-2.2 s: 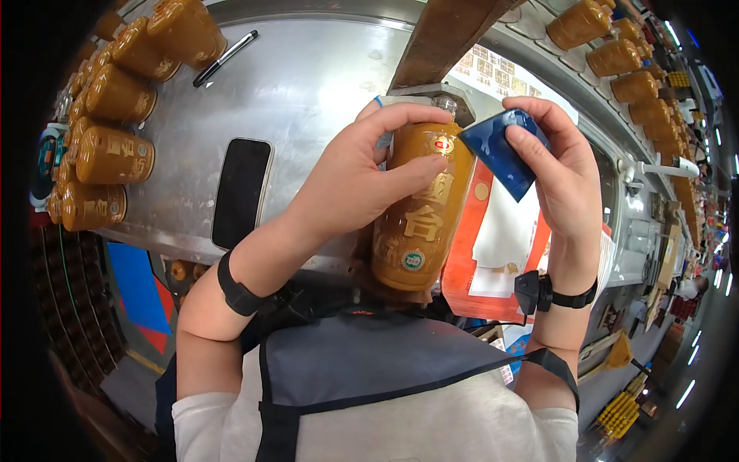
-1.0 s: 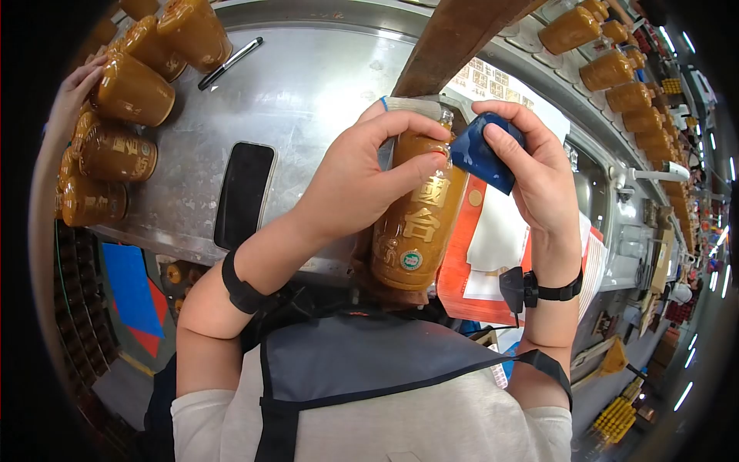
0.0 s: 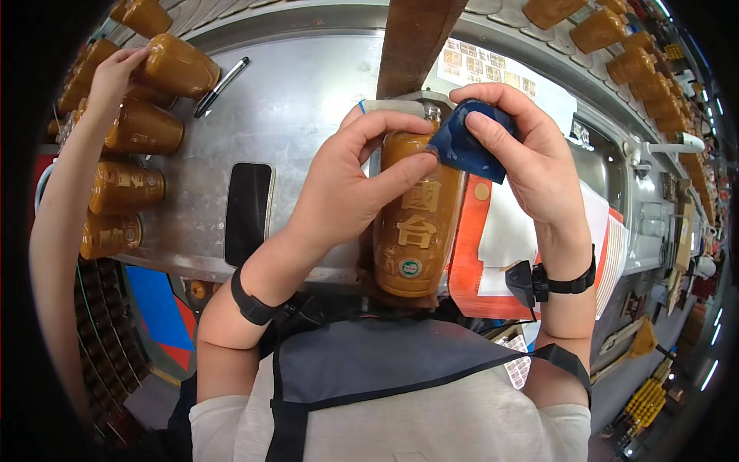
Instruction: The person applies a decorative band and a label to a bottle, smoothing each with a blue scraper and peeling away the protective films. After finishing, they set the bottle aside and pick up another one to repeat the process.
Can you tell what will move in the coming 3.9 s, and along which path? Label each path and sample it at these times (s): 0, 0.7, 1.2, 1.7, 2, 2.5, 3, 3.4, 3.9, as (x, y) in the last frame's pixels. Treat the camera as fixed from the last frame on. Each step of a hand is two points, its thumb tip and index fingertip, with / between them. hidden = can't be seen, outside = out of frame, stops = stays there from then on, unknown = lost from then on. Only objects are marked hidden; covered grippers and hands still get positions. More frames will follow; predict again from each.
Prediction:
blue plastic scraper: (471, 140) (476, 135) (486, 143) (485, 150) (491, 149) (483, 151) (481, 159) (484, 154) (492, 149)
left hand: (428, 166)/(426, 131) (433, 161)/(430, 131) (429, 151)/(432, 127) (431, 170)/(434, 128) (427, 163)/(430, 125) (421, 157)/(428, 126) (434, 164)/(430, 133) (427, 164)/(427, 129) (425, 160)/(429, 131)
right hand: (471, 119)/(455, 101) (480, 109)/(468, 92) (488, 116)/(474, 100) (489, 121)/(477, 104) (498, 119)/(488, 102) (485, 123)/(475, 107) (481, 131)/(468, 113) (489, 123)/(477, 108) (498, 120)/(486, 101)

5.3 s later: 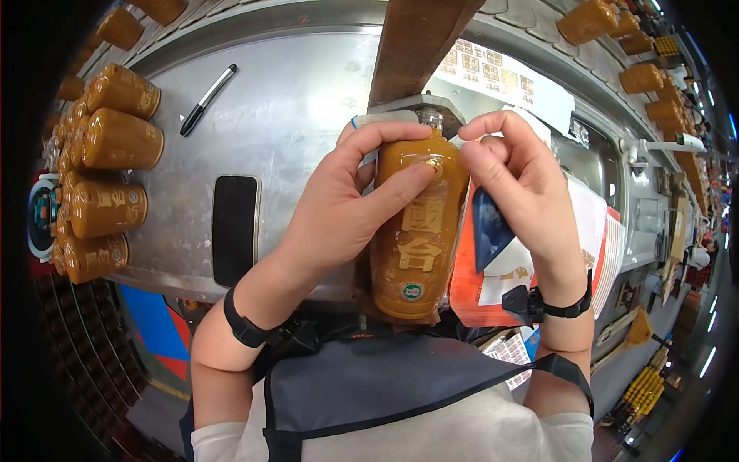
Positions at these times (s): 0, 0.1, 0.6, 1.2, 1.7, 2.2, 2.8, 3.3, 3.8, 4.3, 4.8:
blue plastic scraper: (490, 224) (485, 229) (486, 229) (502, 226) (500, 249) (491, 243) (490, 236) (487, 161) (474, 121) (490, 118) (422, 242)
left hand: (427, 173)/(428, 135) (429, 175)/(428, 135) (401, 149)/(428, 136) (390, 157)/(413, 129) (427, 191)/(412, 131) (435, 179)/(416, 134) (420, 168)/(412, 128) (434, 188)/(414, 132) (434, 185)/(413, 131) (433, 189)/(414, 131) (416, 299)/(366, 145)
right hand: (466, 148)/(465, 143) (451, 160)/(461, 139) (443, 163)/(452, 145) (460, 157)/(457, 144) (463, 185)/(455, 148) (461, 169)/(449, 142) (463, 164)/(448, 144) (489, 143)/(481, 112) (462, 118)/(461, 101) (475, 112)/(478, 92) (456, 263)/(430, 252)

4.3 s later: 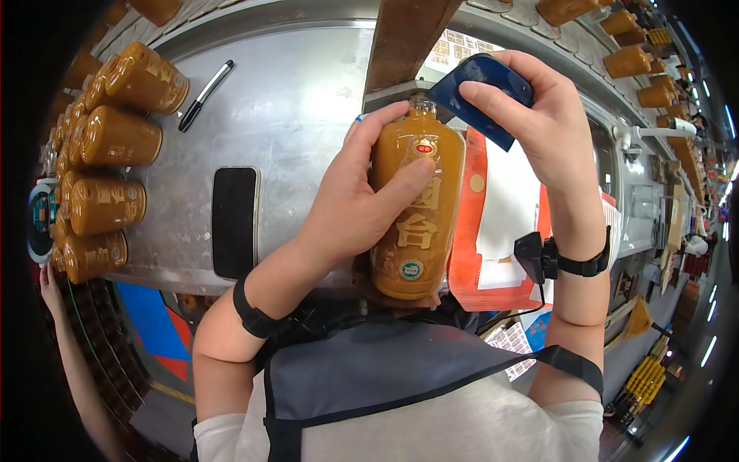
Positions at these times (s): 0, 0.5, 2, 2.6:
blue plastic scraper: (482, 98) (420, 216) (436, 217) (448, 129)
left hand: (429, 167)/(409, 115) (416, 277)/(362, 129) (414, 295)/(365, 149) (413, 294)/(366, 151)
right hand: (466, 92)/(469, 75) (454, 237)/(428, 224) (460, 228)/(444, 200) (439, 148)/(436, 120)

